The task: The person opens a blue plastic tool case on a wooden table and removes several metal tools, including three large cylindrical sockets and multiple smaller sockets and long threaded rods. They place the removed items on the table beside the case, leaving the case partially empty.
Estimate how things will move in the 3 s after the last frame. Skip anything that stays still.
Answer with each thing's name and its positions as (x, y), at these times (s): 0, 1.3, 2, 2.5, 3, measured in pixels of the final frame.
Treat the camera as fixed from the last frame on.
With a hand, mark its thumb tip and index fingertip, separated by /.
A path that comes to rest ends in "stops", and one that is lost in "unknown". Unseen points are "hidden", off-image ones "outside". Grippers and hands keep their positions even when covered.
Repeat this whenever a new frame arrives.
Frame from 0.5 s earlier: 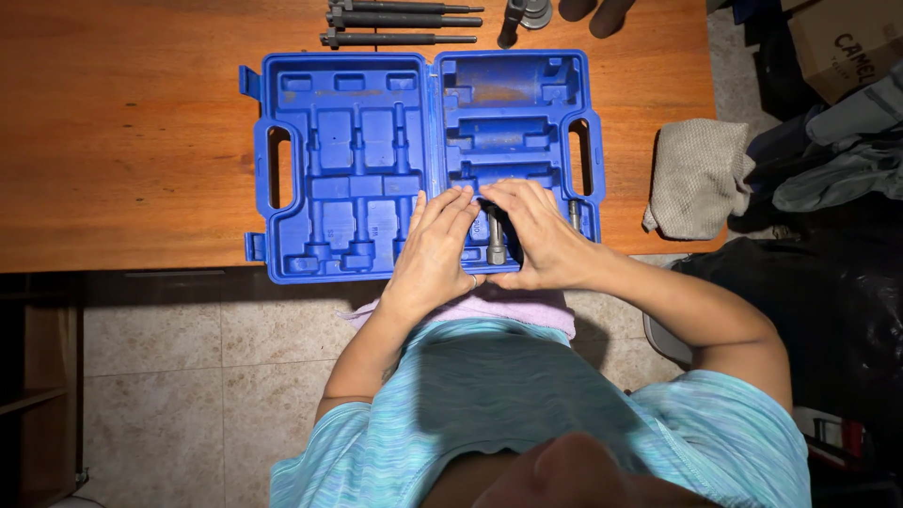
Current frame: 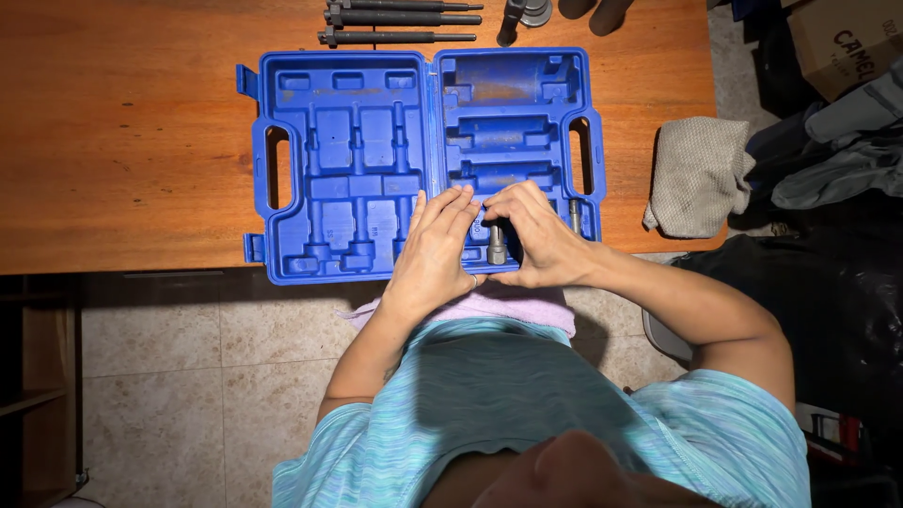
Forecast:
small metal socket: (497, 243) (494, 242) (493, 245) (499, 225) (521, 221)
right hand: (492, 277)/(487, 216) (491, 280)/(498, 219) (492, 281)/(501, 237) (492, 255)/(505, 254) (542, 216)/(524, 198)

